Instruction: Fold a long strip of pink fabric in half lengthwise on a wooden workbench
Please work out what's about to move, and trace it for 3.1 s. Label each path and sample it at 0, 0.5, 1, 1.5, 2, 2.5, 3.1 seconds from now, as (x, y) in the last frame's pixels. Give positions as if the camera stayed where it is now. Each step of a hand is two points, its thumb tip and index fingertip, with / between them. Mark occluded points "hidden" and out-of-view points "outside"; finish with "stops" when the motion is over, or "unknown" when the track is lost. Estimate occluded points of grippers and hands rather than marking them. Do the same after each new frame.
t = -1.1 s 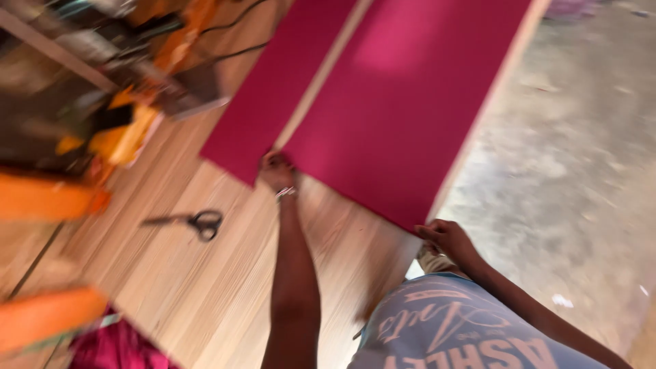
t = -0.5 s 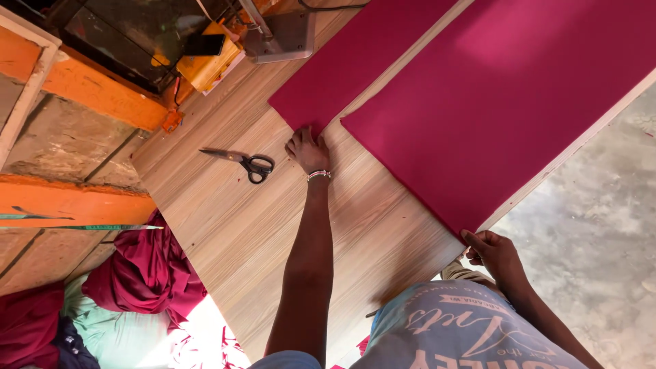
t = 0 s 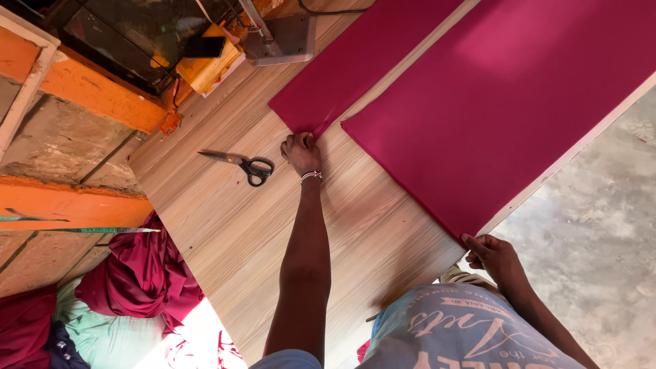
long narrow pink fabric strip: (364, 58) (365, 57) (373, 47) (394, 32) (506, 38) (587, 90) (515, 130)
left hand: (311, 136)/(309, 137) (309, 136)/(308, 134) (310, 136)/(309, 134) (311, 116)/(313, 116) (438, 154)/(432, 157) (487, 201)/(478, 201) (410, 153)/(406, 154)
right hand: (461, 238)/(469, 251) (461, 236)/(467, 249) (464, 239)/(468, 249) (485, 272)/(475, 262) (461, 192)/(455, 177) (493, 191)/(491, 188) (532, 222)/(526, 227)

